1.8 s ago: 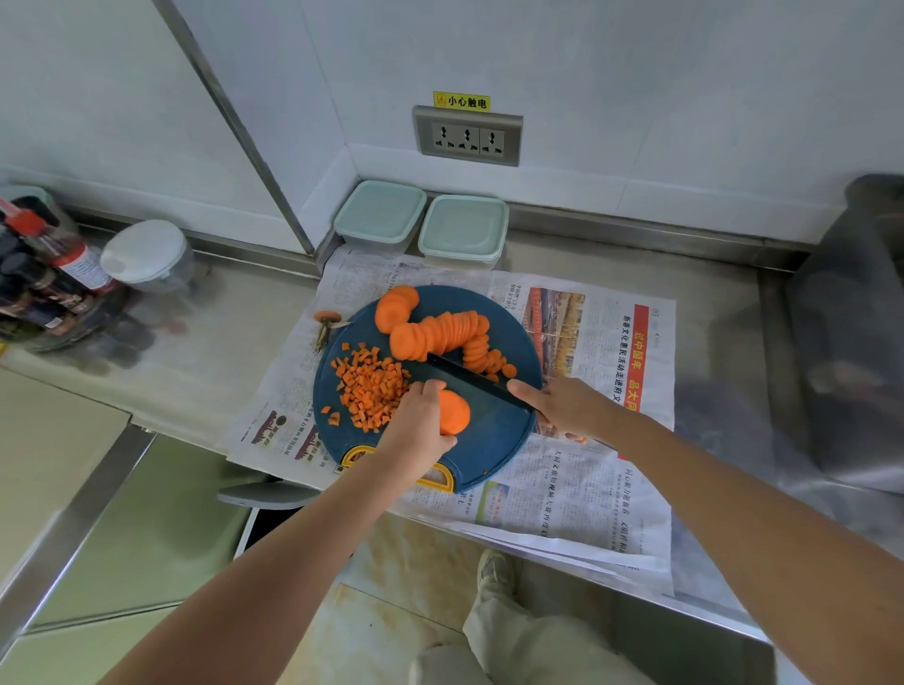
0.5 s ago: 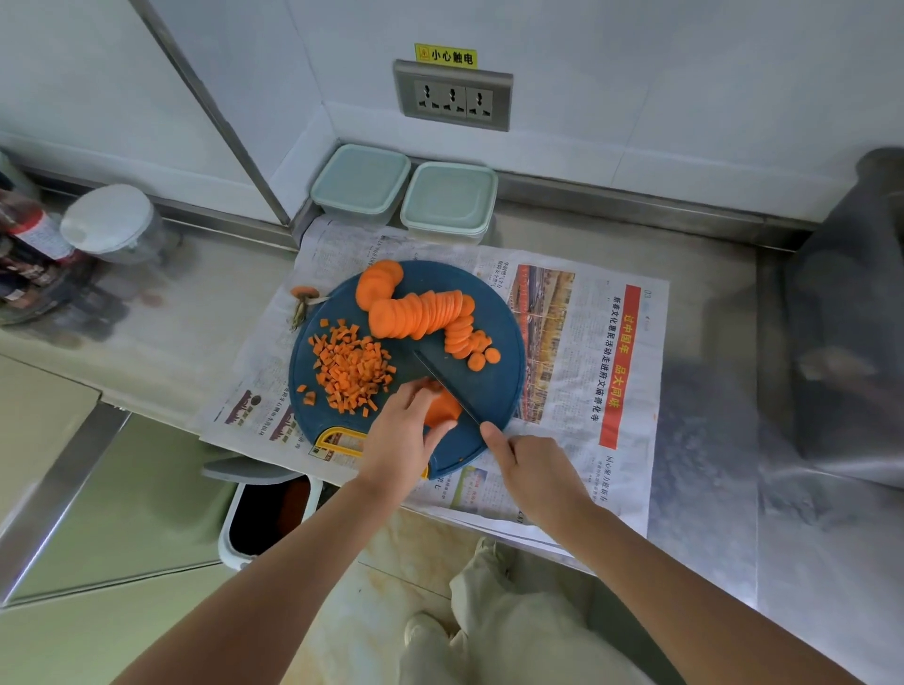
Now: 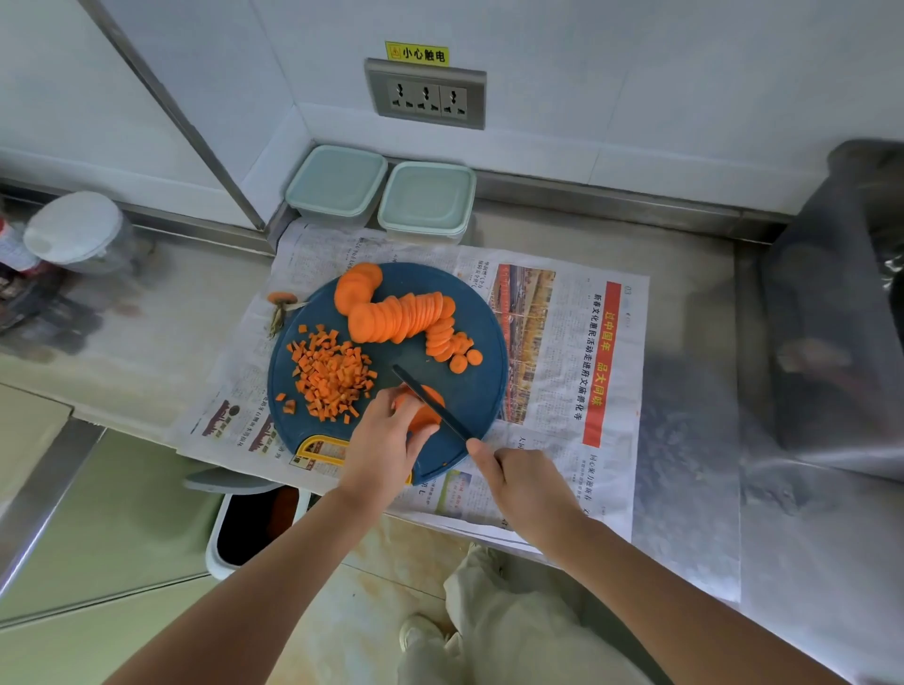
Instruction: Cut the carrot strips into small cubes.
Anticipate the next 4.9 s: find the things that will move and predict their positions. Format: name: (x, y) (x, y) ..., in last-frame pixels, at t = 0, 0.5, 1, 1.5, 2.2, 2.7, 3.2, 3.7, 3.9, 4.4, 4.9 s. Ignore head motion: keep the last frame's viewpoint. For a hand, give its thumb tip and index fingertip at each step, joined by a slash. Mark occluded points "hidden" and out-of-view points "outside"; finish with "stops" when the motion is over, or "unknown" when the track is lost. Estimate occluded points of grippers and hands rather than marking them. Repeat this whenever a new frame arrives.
black kitchen knife: (455, 424) (453, 422) (449, 412) (452, 423) (450, 427) (439, 413) (441, 418) (443, 425) (443, 422) (431, 409) (440, 417)
left hand: (431, 427)/(423, 402) (431, 432)/(426, 407) (432, 434)/(424, 407) (431, 431)/(421, 415) (433, 434)/(422, 417) (434, 436)/(420, 419) (431, 431)/(417, 415) (431, 432)/(422, 413) (435, 431)/(421, 412) (434, 434)/(419, 421) (427, 433)/(416, 413)
right hand: (469, 443)/(503, 493) (468, 440)/(500, 491) (463, 418)/(486, 461) (466, 436)/(504, 488) (467, 440)/(505, 489) (464, 419)/(480, 450) (456, 426)/(499, 472) (460, 438)/(497, 489) (464, 430)/(504, 478) (459, 415)/(482, 452) (458, 430)/(501, 472)

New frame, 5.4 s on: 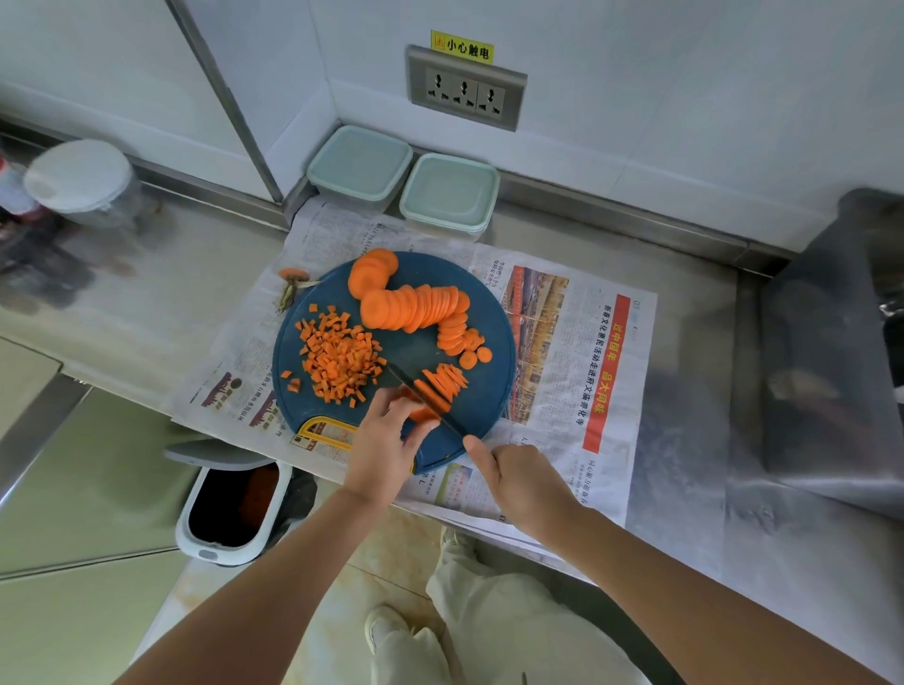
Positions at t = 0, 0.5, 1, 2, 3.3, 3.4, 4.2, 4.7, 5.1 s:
right hand: (465, 439)/(498, 489) (466, 432)/(497, 484) (463, 401)/(499, 446) (458, 445)/(489, 500) (460, 443)/(498, 494) (461, 444)/(498, 495) (456, 454)/(474, 491) (466, 440)/(488, 461) (462, 414)/(495, 459)

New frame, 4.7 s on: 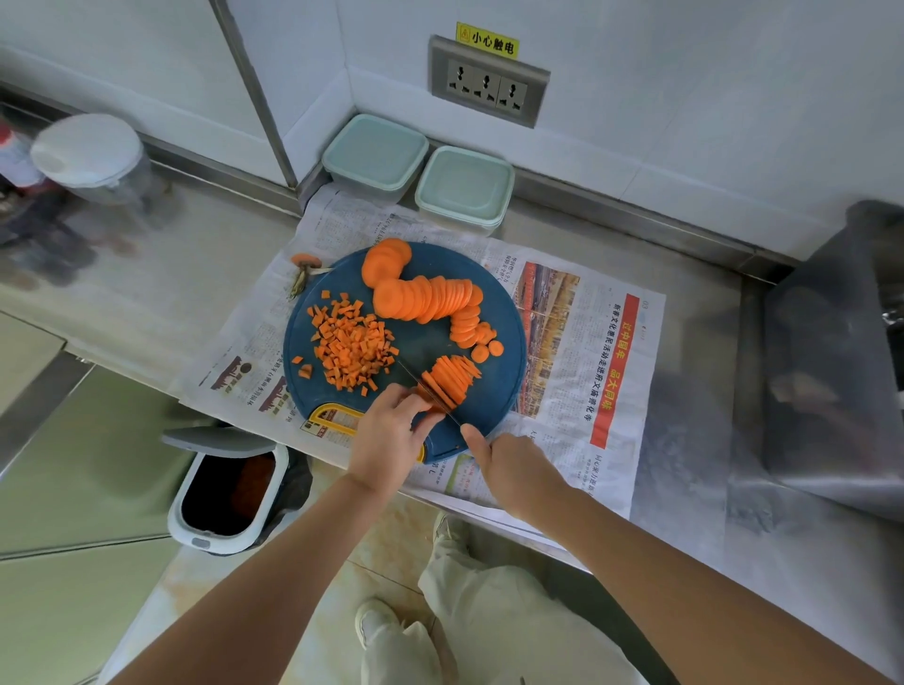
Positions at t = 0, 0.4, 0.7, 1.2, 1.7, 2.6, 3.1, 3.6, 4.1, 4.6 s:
right hand: (479, 432)/(497, 453) (477, 405)/(509, 450) (476, 428)/(516, 483) (478, 435)/(512, 492) (474, 442)/(481, 453) (479, 426)/(510, 484) (475, 433)/(500, 490) (470, 433)/(494, 491) (471, 428)/(494, 477) (463, 419)/(484, 467)

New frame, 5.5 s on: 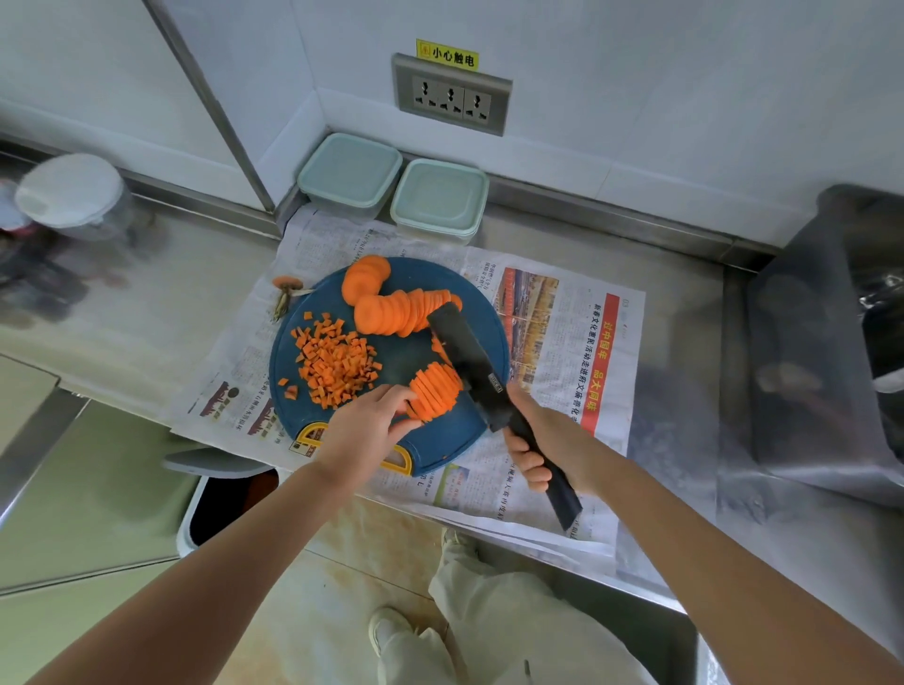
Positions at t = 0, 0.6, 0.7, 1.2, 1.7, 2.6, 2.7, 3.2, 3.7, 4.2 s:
black kitchen knife: (490, 400) (526, 392) (525, 391) (520, 397) (507, 413) (467, 430) (465, 426) (466, 422) (454, 422) (454, 437)
bunch of cut carrot pieces: (432, 393) (436, 388) (435, 389) (432, 392) (431, 394) (428, 395) (427, 395) (421, 402) stops
left hand: (416, 431)/(412, 403) (429, 430)/(467, 363) (425, 433)/(464, 368) (436, 424)/(445, 369) (437, 418)/(444, 370) (437, 420)/(418, 376) (438, 420)/(412, 379) (441, 445)/(403, 372) (429, 429)/(400, 384) (427, 428)/(399, 389)
right hand: (502, 380)/(524, 444) (536, 385)/(549, 446) (535, 386)/(549, 447) (531, 393)/(542, 453) (516, 414)/(530, 475) (477, 447)/(484, 500) (478, 442)/(490, 494) (481, 431)/(493, 480) (471, 426)/(489, 480) (466, 451)/(493, 511)

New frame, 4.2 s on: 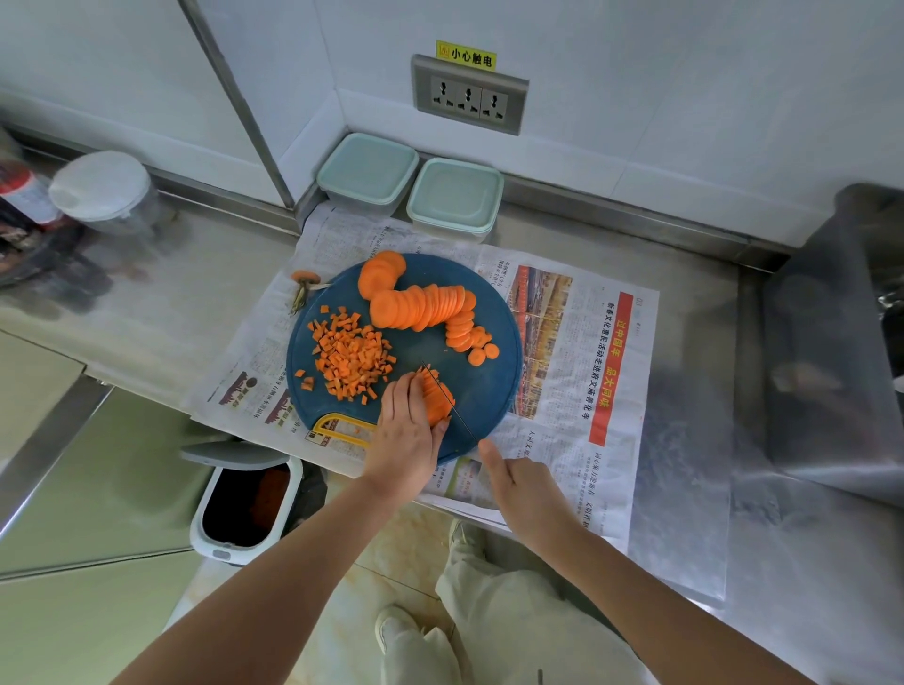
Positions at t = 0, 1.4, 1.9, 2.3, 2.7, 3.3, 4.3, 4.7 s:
black kitchen knife: (468, 428) (448, 405) (456, 411) (453, 425) (451, 412) (439, 397) (449, 424) (441, 423)
right hand: (479, 442)/(506, 502) (478, 440)/(486, 429) (466, 419)/(491, 479) (469, 434)/(488, 490) (490, 455)/(497, 422) (474, 433)/(487, 383) (472, 454)/(479, 438) (450, 438)/(480, 484)

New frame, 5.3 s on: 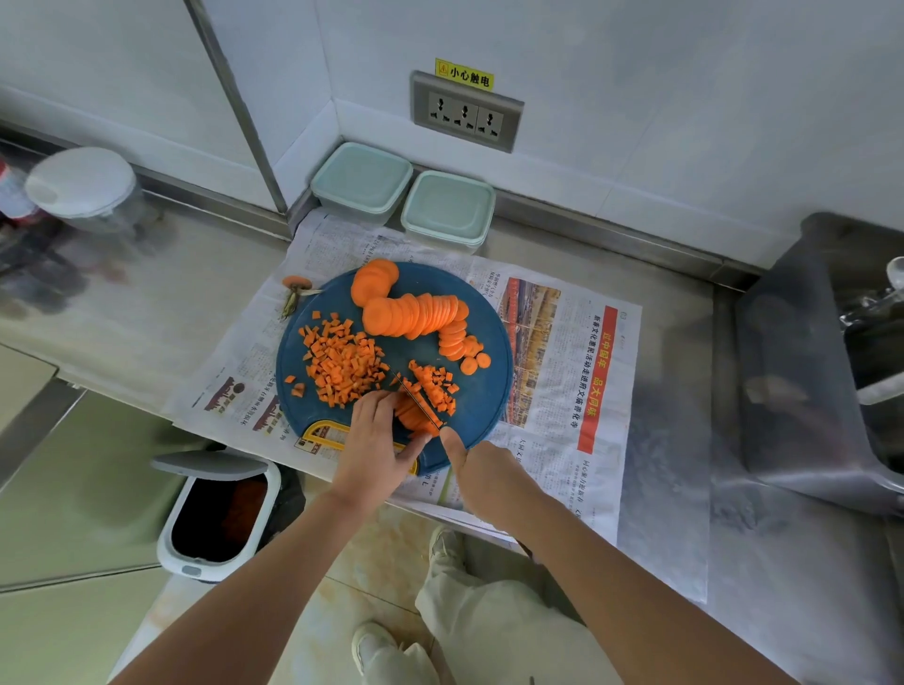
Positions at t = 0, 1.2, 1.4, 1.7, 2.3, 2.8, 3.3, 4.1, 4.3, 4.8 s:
left hand: (426, 437)/(397, 402) (426, 444)/(393, 389) (427, 443)/(395, 396) (423, 442)/(397, 413) (420, 444)/(399, 417) (420, 445)/(398, 425) (418, 437)/(398, 415) (424, 436)/(395, 399) (415, 445)/(379, 395) (400, 441)/(389, 427)
right hand: (477, 459)/(457, 401) (454, 426)/(482, 483) (449, 435)/(476, 495) (447, 454)/(474, 509) (465, 474)/(458, 432) (475, 481)/(447, 420) (454, 463)/(476, 470) (450, 417)/(471, 471) (454, 413)/(484, 467) (459, 427)/(485, 488)

